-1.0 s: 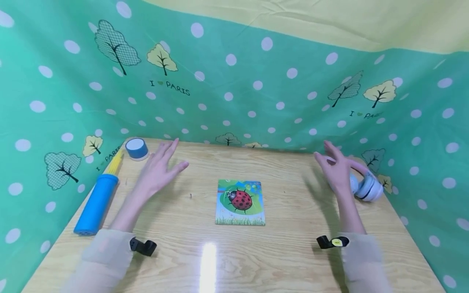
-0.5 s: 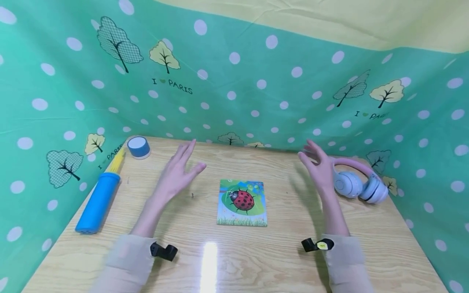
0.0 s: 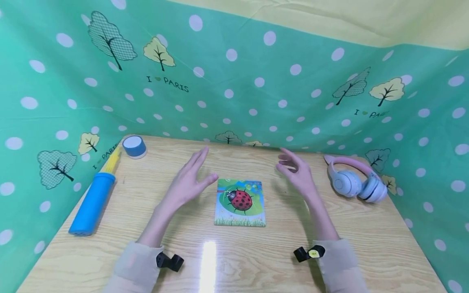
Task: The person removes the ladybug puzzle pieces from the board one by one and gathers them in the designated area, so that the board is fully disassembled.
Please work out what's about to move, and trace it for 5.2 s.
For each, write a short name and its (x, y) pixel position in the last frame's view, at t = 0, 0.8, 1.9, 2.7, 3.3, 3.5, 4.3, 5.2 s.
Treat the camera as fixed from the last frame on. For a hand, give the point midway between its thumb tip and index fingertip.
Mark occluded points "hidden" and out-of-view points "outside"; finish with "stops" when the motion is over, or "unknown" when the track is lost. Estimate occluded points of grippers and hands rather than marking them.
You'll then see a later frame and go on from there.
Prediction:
left hand: (209, 162) (223, 176) (236, 206) (236, 211) (241, 214) (243, 214) unknown
right hand: (277, 157) (254, 175) (251, 184) (250, 186) stops

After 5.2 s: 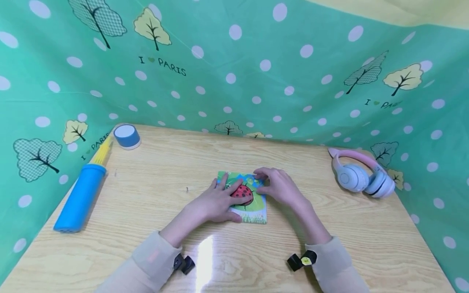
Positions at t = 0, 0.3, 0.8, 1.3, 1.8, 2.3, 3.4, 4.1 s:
blue and green corner puzzle piece: (256, 182) (256, 182) (256, 182) (256, 182) (257, 182) (257, 181) (256, 181) (272, 180)
right hand: (252, 183) (253, 185) (251, 185) (250, 183) (250, 183) (250, 182) (251, 182) (269, 176)

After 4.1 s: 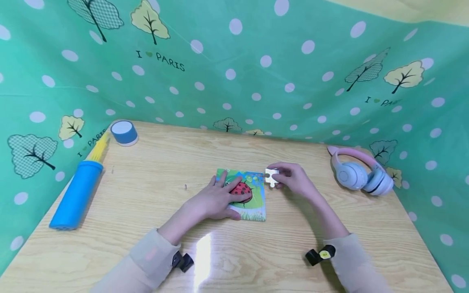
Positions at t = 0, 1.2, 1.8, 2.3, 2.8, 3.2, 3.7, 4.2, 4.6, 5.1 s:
blue and green corner puzzle piece: (271, 177) (317, 181) stops
right hand: (268, 174) (315, 178) (314, 180) (314, 179) (316, 165) (289, 150) (252, 168) (247, 177) stops

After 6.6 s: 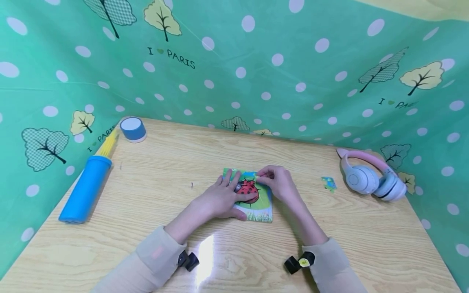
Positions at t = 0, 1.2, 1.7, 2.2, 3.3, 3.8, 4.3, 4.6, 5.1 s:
blue and red edge puzzle piece: (249, 177) (264, 178) (305, 174) (310, 178) stops
right hand: (255, 178) (272, 178) (313, 175) (319, 180) (294, 158) (253, 171) (251, 175) (243, 176) (238, 175)

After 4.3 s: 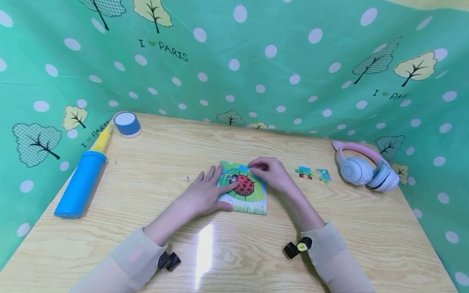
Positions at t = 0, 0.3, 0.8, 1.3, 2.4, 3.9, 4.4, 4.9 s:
green corner puzzle piece with ladybug head: (230, 171) (230, 171) (230, 171) (230, 171) (230, 171) (229, 169) (228, 169) (250, 164)
right hand: (246, 169) (239, 170) (234, 169) (236, 162) (238, 163) (235, 163) (231, 164) (253, 158)

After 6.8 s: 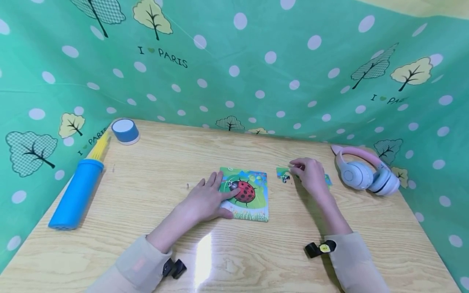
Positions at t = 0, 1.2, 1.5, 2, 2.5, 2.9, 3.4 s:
right hand: (290, 166) (249, 193) stops

